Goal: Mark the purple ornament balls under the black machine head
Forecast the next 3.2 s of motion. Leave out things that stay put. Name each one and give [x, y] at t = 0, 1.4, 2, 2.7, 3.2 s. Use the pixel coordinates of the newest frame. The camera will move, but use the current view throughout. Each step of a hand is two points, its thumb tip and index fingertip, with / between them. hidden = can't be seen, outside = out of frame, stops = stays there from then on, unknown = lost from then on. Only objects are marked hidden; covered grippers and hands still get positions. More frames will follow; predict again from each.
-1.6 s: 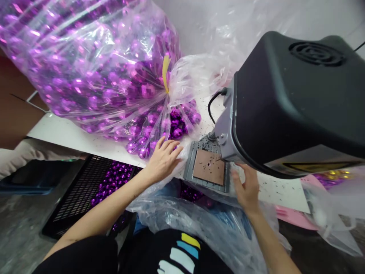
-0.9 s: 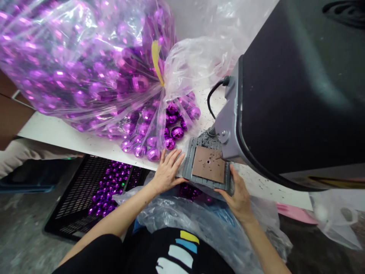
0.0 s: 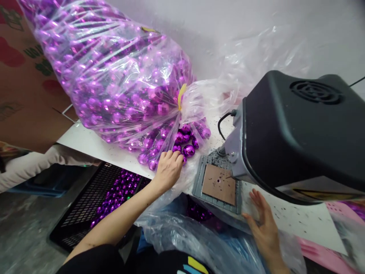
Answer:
purple ornament ball: [181, 159] [213, 172] [214, 175] [221, 180] [222, 180]
red-handled machine lever: hidden outside outside outside [357, 239]
left hand: [182, 162]/[182, 159] [217, 175]/[215, 165] [220, 180]/[219, 170] [229, 186]/[228, 175] [229, 188]/[226, 174]
right hand: [243, 211]/[258, 193] outside outside [362, 135]/[335, 142] [308, 202]/[320, 224]

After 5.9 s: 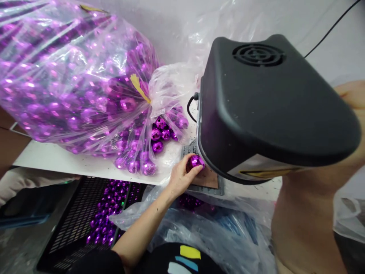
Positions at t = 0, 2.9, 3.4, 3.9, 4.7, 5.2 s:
purple ornament ball: [196, 163] [202, 171] [199, 209] hidden hidden hidden
purple ornament ball: [157, 147] [157, 147] [157, 147] [176, 157] [201, 169] [199, 166]
left hand: [202, 166]/[197, 156] [210, 175]/[207, 162] [183, 171]/[185, 159] [180, 165]/[177, 146] [208, 174]/[207, 164] [210, 172]/[203, 161]

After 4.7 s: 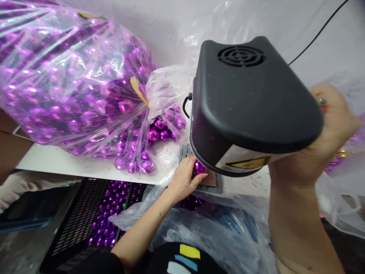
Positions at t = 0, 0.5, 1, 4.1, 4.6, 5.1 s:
purple ornament ball: [200, 167] [197, 164] [189, 161] [206, 186] hidden hidden
left hand: [207, 173]/[205, 163] [208, 170]/[201, 160] [192, 162]/[190, 154] [215, 198]/[213, 175] [136, 156]/[135, 148] [174, 154]/[176, 141]
right hand: [296, 90]/[278, 112] [301, 93]/[276, 111] [304, 93]/[278, 110] unknown

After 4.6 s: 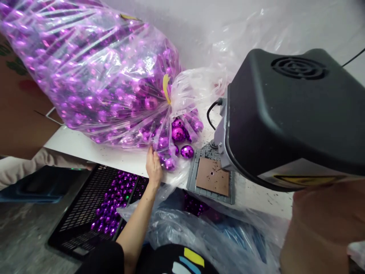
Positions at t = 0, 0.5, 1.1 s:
purple ornament ball: [187, 152] [187, 146] [187, 144]
left hand: [151, 152]/[149, 144] [187, 155]/[190, 142] [183, 146]/[185, 137]

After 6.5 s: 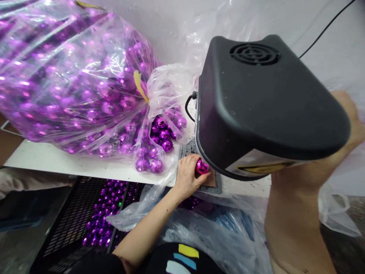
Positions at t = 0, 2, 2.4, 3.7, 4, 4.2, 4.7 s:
purple ornament ball: [202, 167] [201, 168] [198, 197] hidden hidden hidden hidden
purple ornament ball: [167, 145] [167, 145] [167, 145] [192, 164] [200, 168] [201, 167] [189, 161]
red-handled machine lever: hidden [334, 176] [328, 168] hidden [332, 105] [333, 105] [336, 104]
left hand: [209, 174]/[203, 158] [206, 175]/[204, 160] [205, 198]/[200, 169] [198, 169]/[194, 155] [205, 172]/[203, 163] [210, 171]/[203, 161] [193, 165]/[190, 154]
right hand: [322, 108]/[284, 114] [301, 168]/[289, 147] [295, 157]/[279, 148] unknown

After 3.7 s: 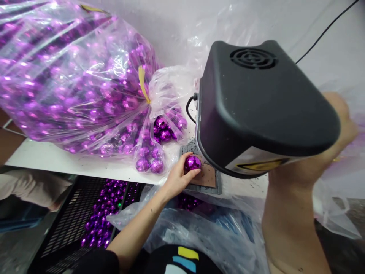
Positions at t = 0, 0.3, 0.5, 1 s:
purple ornament ball: [192, 164] [200, 168] [201, 167] [190, 161]
left hand: [198, 170]/[195, 155] [206, 172]/[204, 163] [210, 172]/[204, 161] [193, 165]/[191, 154]

